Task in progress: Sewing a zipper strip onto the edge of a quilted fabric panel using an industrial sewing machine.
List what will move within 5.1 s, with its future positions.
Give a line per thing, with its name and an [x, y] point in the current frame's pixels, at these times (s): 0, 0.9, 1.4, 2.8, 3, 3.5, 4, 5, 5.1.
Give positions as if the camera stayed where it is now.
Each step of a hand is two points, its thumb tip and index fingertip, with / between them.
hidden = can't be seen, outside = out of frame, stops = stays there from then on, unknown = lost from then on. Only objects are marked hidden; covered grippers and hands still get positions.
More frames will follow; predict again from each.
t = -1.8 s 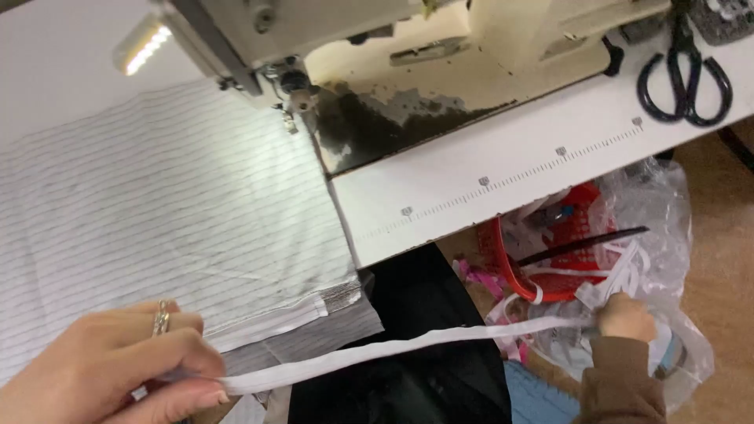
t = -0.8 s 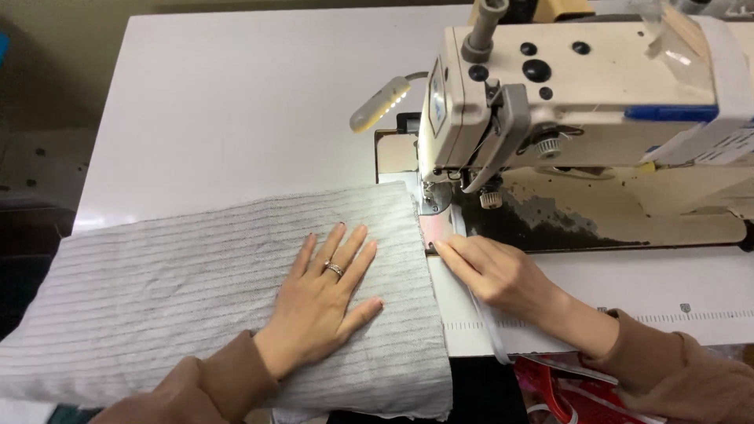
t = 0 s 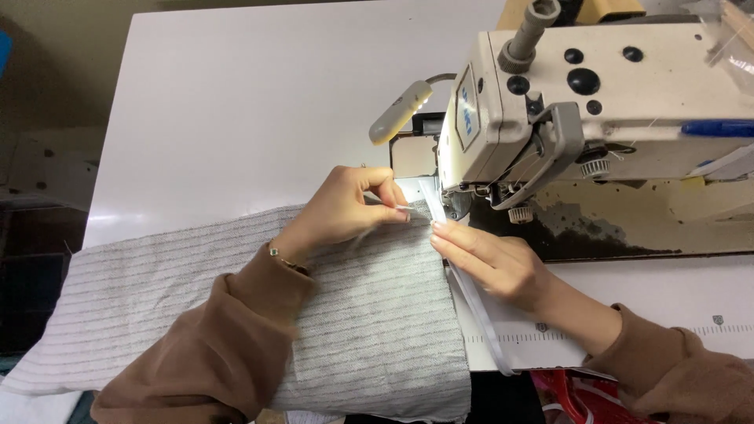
striped and quilted layered fabric panel: [259, 312] [268, 311] [264, 310] [270, 265] [280, 258] [273, 241] [275, 270] [255, 319] [259, 335]
long white zipper strip: [475, 306] [478, 333] [474, 324] [493, 325] [493, 322] [484, 313] [489, 329] [486, 342] [491, 346]
left hand: [407, 219]/[394, 211] [411, 228]/[420, 211] [413, 225]/[421, 210] [439, 168]/[439, 144] [437, 169]/[431, 156] [434, 167]/[435, 147] [424, 142]/[432, 139] outside/[458, 420] outside
right hand: [455, 253]/[433, 241] [436, 272]/[426, 258] [440, 267]/[430, 258] [455, 265]/[446, 237] [451, 265]/[445, 237] [450, 270]/[441, 235] [473, 293]/[456, 261] [463, 417]/[467, 396] [472, 412]/[476, 397]

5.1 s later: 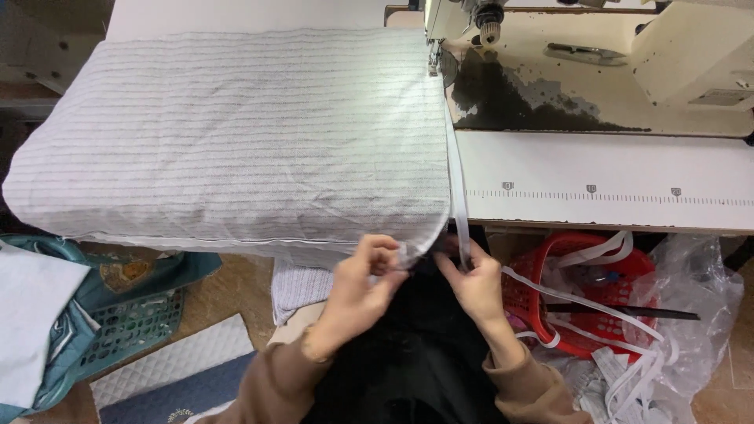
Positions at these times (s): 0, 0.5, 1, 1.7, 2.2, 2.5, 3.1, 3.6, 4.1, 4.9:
striped and quilted layered fabric panel: [247, 141] [242, 151] [264, 161] [253, 181] [265, 164] [270, 161] [244, 155] [259, 96] [265, 36] outside
long white zipper strip: [459, 200] [439, 231] [442, 250] [443, 242] [553, 316] [550, 305] [541, 305] [504, 231] [486, 202] [455, 153]
left hand: [394, 265]/[386, 240] [445, 275]/[448, 284] unknown
right hand: [436, 256]/[442, 246] [444, 338]/[428, 339] [430, 300]/[419, 299] [432, 322]/[431, 317] [453, 325]/[454, 326] [448, 321]/[452, 332] [440, 319]/[428, 325] [425, 277]/[414, 266] [430, 161]/[419, 180] [424, 140]/[441, 133]

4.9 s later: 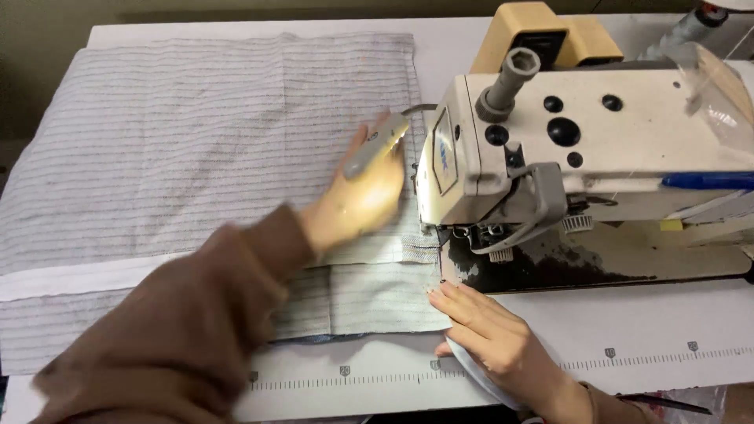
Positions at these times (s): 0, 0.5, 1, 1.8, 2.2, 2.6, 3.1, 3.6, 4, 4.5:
striped and quilted layered fabric panel: [224, 188] [238, 209] [248, 207] [232, 167] [228, 134] [228, 146] [223, 156] [227, 157] stops
long white zipper strip: [471, 365] [465, 383] [464, 393] [454, 362] [470, 341] [489, 337] [488, 341] [479, 351] [473, 344] [472, 339]
left hand: [409, 160]/[402, 118] [415, 317]/[415, 314] [429, 348]/[433, 341] [420, 179]/[408, 163] [424, 150]/[415, 116] [425, 267]/[431, 250] [432, 264]/[418, 250] [432, 275]/[413, 246] [428, 275]/[416, 241] [430, 278]/[415, 240]
right hand: [433, 343]/[451, 335] [440, 363]/[444, 349] [435, 371]/[442, 355] [421, 335]/[423, 318] [418, 293]/[414, 270] [584, 237]/[581, 244] [527, 247]/[521, 233] [461, 274]/[444, 245] [446, 265]/[424, 245] [438, 247]/[427, 239]

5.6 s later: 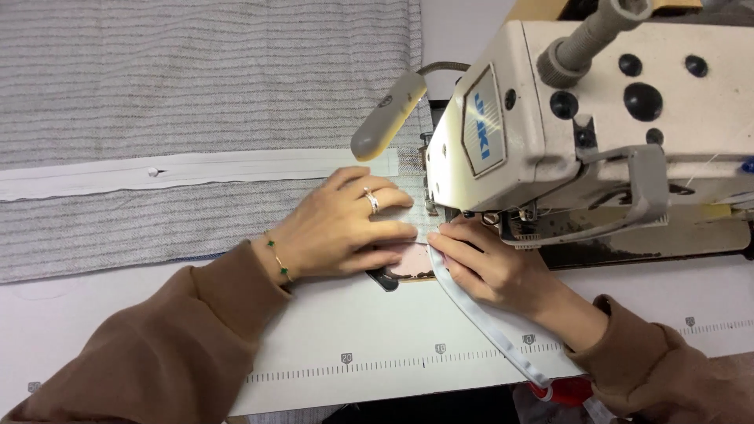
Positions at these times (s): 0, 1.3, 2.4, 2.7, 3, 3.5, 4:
striped and quilted layered fabric panel: [206, 124] [171, 117] [198, 317] [199, 313] [215, 316] [222, 333] [222, 331]
long white zipper strip: [483, 320] [528, 325] [525, 306] [524, 306] [523, 305] [518, 362] [503, 363]
left hand: [408, 258]/[412, 235] [164, 233]/[204, 210] [435, 252]/[427, 255] [457, 261]/[427, 254] [454, 261]/[430, 258] [442, 260]/[432, 267] [440, 260]/[435, 265]
right hand: [438, 257]/[424, 244] [470, 252]/[469, 232] [472, 251]/[485, 230] [479, 224]/[481, 222] [480, 224]/[481, 220] [458, 303]/[454, 300] [459, 309]/[449, 307]

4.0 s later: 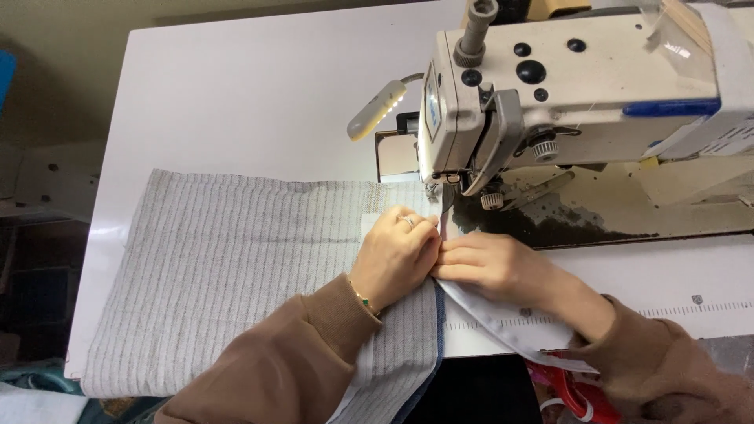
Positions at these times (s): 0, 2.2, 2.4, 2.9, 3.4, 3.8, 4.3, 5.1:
striped and quilted layered fabric panel: [259, 283] [263, 272] [263, 260] [261, 245] [264, 291] [286, 322] [290, 358] [288, 379]
long white zipper strip: [489, 318] [478, 294] [483, 292] [481, 286] [513, 307] [447, 392] [381, 386] [460, 381]
left hand: [435, 236]/[431, 240] [421, 233]/[426, 207] [419, 233]/[429, 205] [428, 224]/[415, 204] [436, 342]/[431, 305] outside/[416, 403] [243, 359]/[228, 345] outside
right hand: [447, 269]/[440, 270] [677, 313]/[681, 300] [468, 262]/[457, 234] [454, 243]/[449, 218] [601, 357]/[598, 357] outside outside outside

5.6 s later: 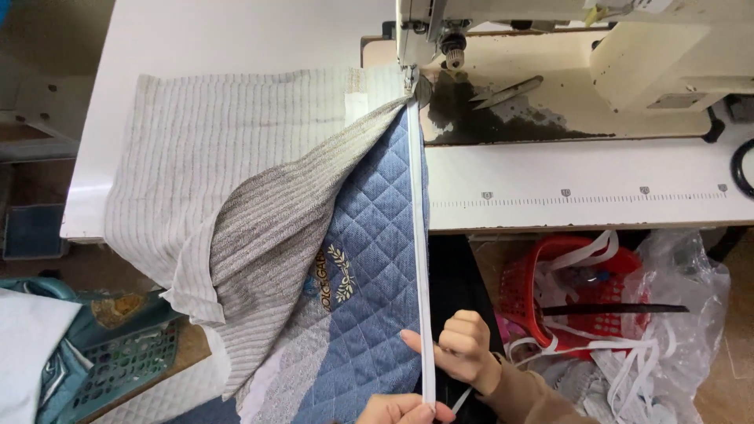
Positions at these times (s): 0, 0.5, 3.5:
striped and quilted layered fabric panel: [277, 230] [272, 236] [275, 162]

